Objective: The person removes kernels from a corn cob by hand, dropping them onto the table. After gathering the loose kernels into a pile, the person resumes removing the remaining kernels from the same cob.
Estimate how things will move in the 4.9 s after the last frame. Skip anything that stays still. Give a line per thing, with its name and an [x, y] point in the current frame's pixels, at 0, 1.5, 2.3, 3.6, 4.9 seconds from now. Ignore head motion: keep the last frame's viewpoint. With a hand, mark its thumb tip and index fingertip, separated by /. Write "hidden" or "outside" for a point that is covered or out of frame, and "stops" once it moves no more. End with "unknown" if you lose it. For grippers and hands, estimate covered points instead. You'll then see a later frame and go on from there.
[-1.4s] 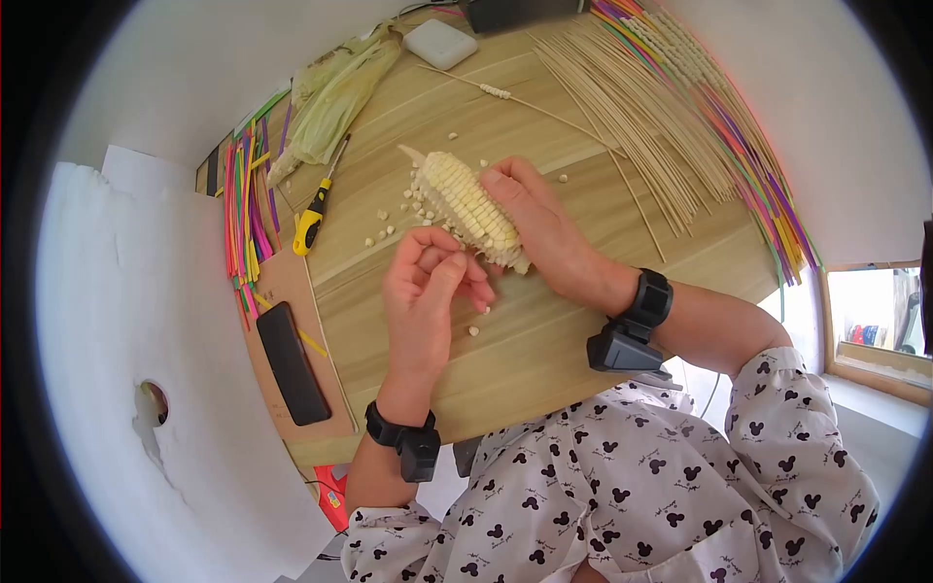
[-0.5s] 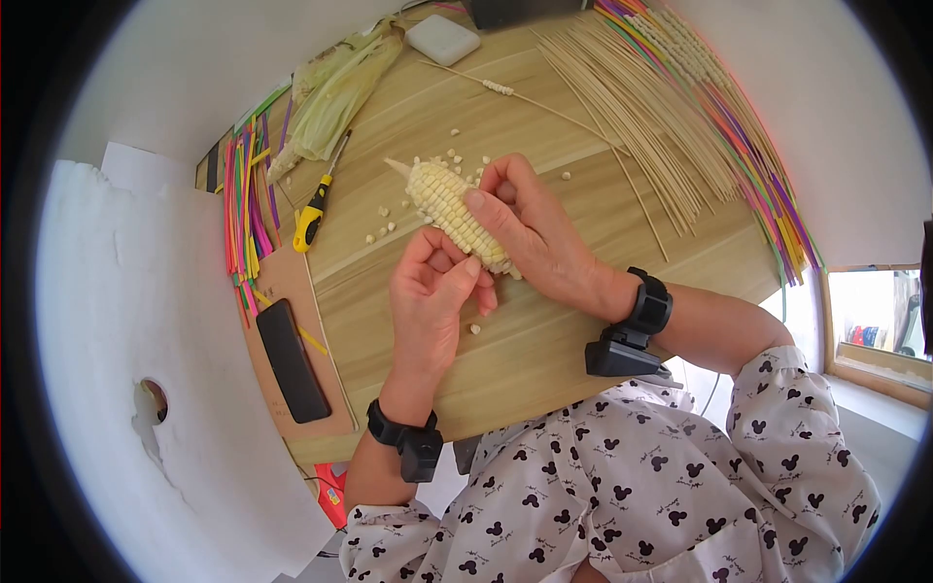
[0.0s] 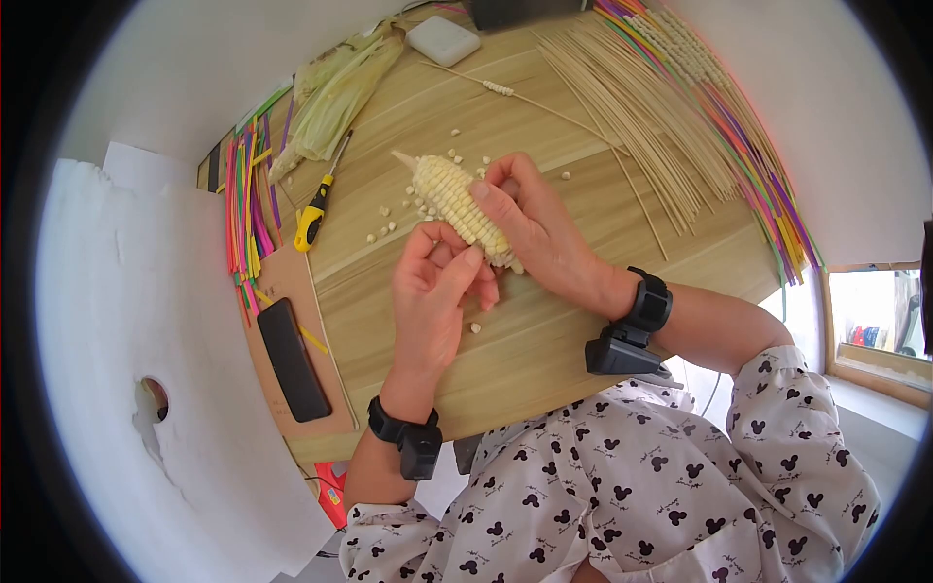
left hand: [469, 255]/[465, 245] [472, 252]/[464, 249] [466, 257]/[461, 241] [481, 270]/[454, 249] [481, 274]/[450, 254]
right hand: [481, 186]/[490, 190] [477, 189]/[468, 172] [481, 188]/[464, 185] [473, 195]/[461, 188] [469, 213]/[468, 210]

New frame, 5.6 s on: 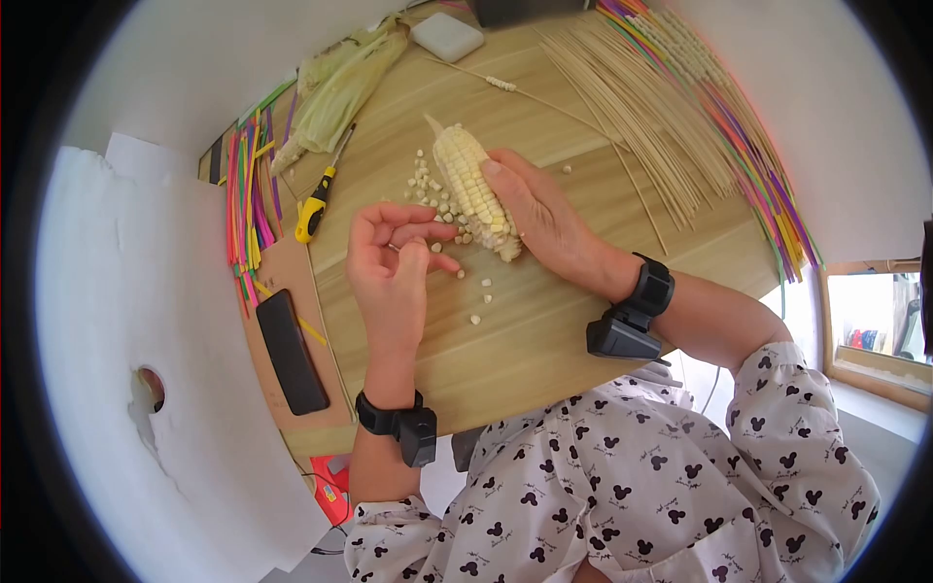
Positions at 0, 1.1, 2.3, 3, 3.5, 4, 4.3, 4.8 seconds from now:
pale yellow corn cob: [472, 187] [467, 186] [476, 179] [473, 189] [477, 180] [485, 173] [485, 172] [484, 186]
left hand: [420, 241]/[411, 211] [482, 245]/[462, 240] [478, 248]/[463, 228] [477, 256]/[467, 232] [471, 247]/[463, 226] [472, 241]/[462, 221] [466, 241]/[458, 216] [461, 254]/[458, 228]
right hand: [493, 163]/[470, 173] [471, 182]/[469, 184] [482, 181]/[487, 160] [477, 179]/[477, 179] [475, 177]/[481, 173] [471, 181]/[490, 159] [467, 195]/[497, 152] [465, 198]/[487, 169]

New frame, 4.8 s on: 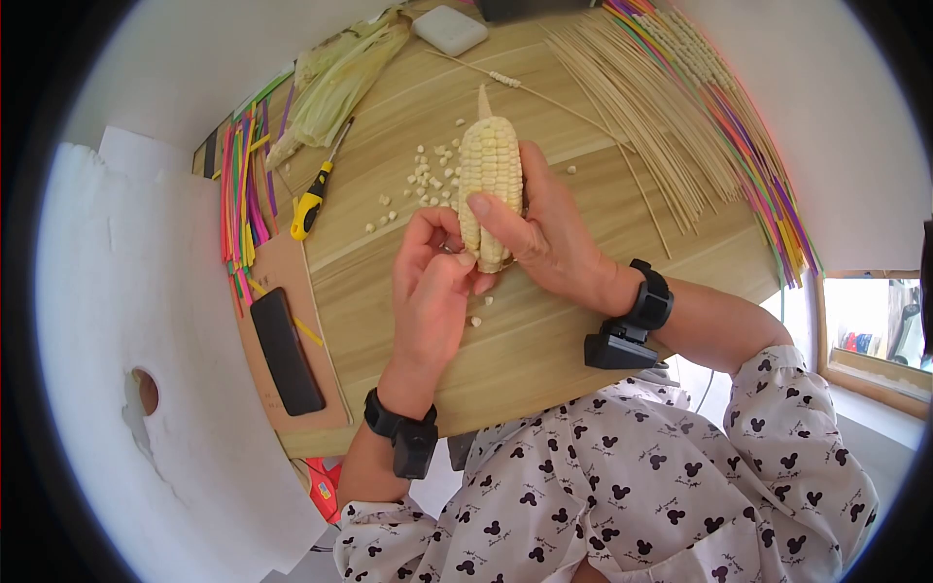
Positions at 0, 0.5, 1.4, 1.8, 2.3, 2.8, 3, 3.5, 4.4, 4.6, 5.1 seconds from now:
pale yellow corn cob: [490, 185] [494, 181] [495, 172] [500, 174] [481, 195] [475, 207] [477, 210] [481, 204] [510, 162] [539, 124] [570, 92]
left hand: [464, 255]/[461, 228] [472, 230]/[468, 218] [466, 239]/[457, 220] [449, 234]/[440, 222] [464, 235]/[462, 224] [476, 247]/[461, 239] [479, 252]/[462, 241] [471, 246]/[464, 230] [390, 220]/[391, 218] [404, 217]/[401, 210] [510, 246]/[508, 231]
right hand: [471, 198]/[492, 168] [482, 177]/[491, 171] [496, 156]/[487, 170] [504, 151]/[485, 160] [495, 170]/[465, 174] [483, 189]/[466, 187] [478, 192]/[468, 190] [484, 178]/[475, 194] [516, 128]/[497, 161] [558, 91]/[518, 105] [597, 62]/[566, 81]

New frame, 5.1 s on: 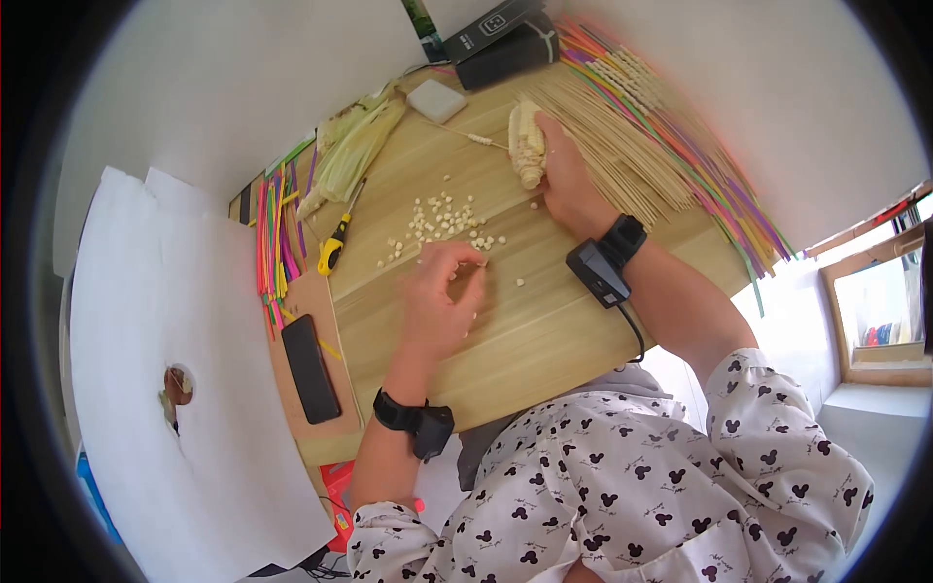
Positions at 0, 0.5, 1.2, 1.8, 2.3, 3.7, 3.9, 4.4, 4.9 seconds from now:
pale yellow corn cob: [525, 141] [530, 131] [495, 167] [486, 177] [493, 171] [445, 210] [435, 223] [409, 224] [409, 222]
loose corn kernels: [442, 224] [435, 231] [448, 239] [445, 240] [451, 244] [414, 241] stops
left hand: [478, 272]/[475, 260] [527, 247]/[533, 226] [428, 240]/[426, 230] [405, 183]/[409, 175] [443, 235]/[453, 220] [431, 235]/[442, 235] [415, 240]/[428, 247] [404, 239]/[409, 249] [409, 237]/[414, 247]
right hand: [543, 111]/[521, 132] [552, 105]/[529, 125] [506, 139]/[490, 167] [496, 147]/[481, 172] [501, 145]/[479, 162] [444, 194]/[438, 201] [431, 209]/[438, 199] [426, 238]/[419, 191] [426, 241]/[415, 196]

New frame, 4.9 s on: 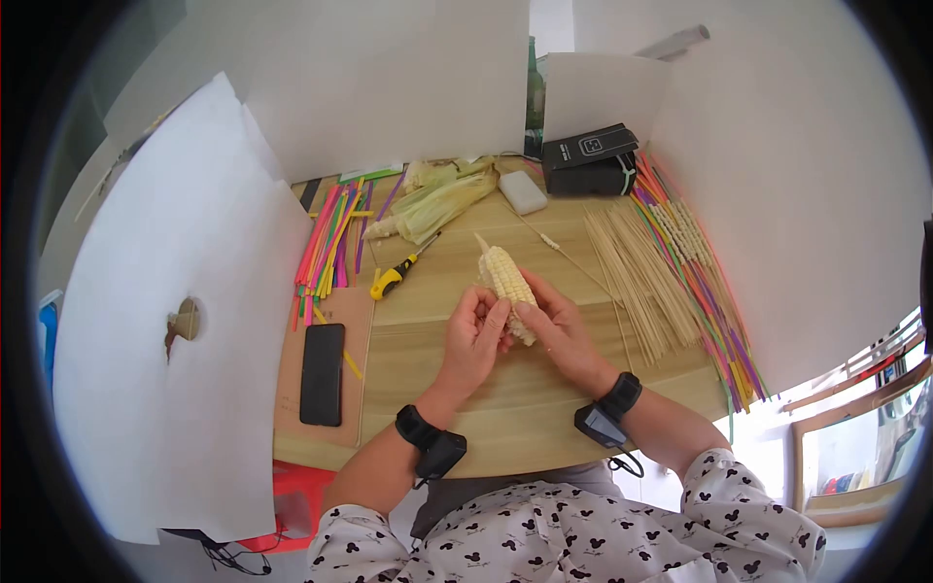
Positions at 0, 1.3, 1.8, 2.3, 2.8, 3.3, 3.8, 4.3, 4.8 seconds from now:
pale yellow corn cob: [507, 289] [512, 306] [519, 291] [530, 290] [533, 292] [521, 294] [512, 296] [527, 312] [527, 313]
left hand: [504, 300]/[499, 309] [503, 317]/[496, 318] [426, 374]/[426, 378] [451, 350]/[449, 353] [505, 295]/[507, 297] [497, 304]/[500, 308] [508, 302]/[504, 302] [523, 325]/[516, 320] [523, 327]/[515, 321]
right hand: [521, 308]/[514, 271] [529, 297]/[505, 306] [538, 285]/[511, 289] [536, 290]/[513, 290] [535, 299]/[517, 289] [517, 310]/[508, 288] [524, 290]/[505, 281] [544, 299]/[528, 291] [547, 299]/[524, 293]

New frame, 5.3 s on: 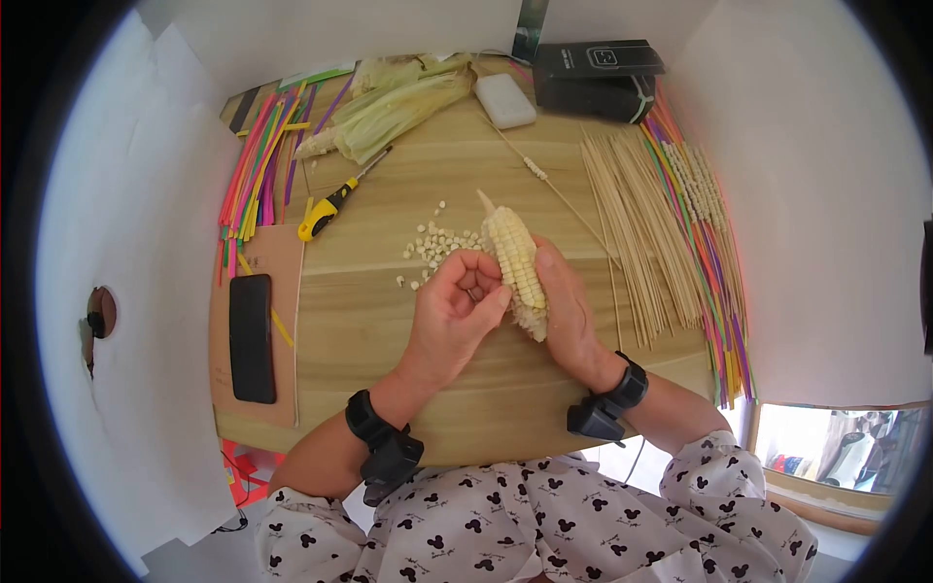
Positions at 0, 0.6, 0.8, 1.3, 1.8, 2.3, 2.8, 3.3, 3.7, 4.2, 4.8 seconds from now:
pale yellow corn cob: [516, 267] [509, 268] [511, 269] [510, 268] [507, 270] [510, 270] [508, 270] [504, 272] [509, 270] [504, 271] [498, 278]
left hand: [508, 291]/[498, 275] [497, 293]/[495, 277] [487, 292]/[492, 275] [498, 283]/[492, 275] [499, 292]/[488, 280] [484, 296]/[490, 275] [493, 281]/[489, 275] [494, 289]/[484, 279] [483, 288]/[488, 273] [489, 280]/[481, 277] [482, 286]/[473, 282]
right hand: [548, 246]/[511, 234] [540, 256]/[508, 236] [541, 252]/[506, 238] [539, 252]/[508, 235] [534, 263]/[511, 235] [540, 253]/[501, 238] [537, 255]/[505, 238] [526, 263]/[502, 238] [534, 252]/[501, 241] [529, 261]/[504, 240] [525, 268]/[500, 243]

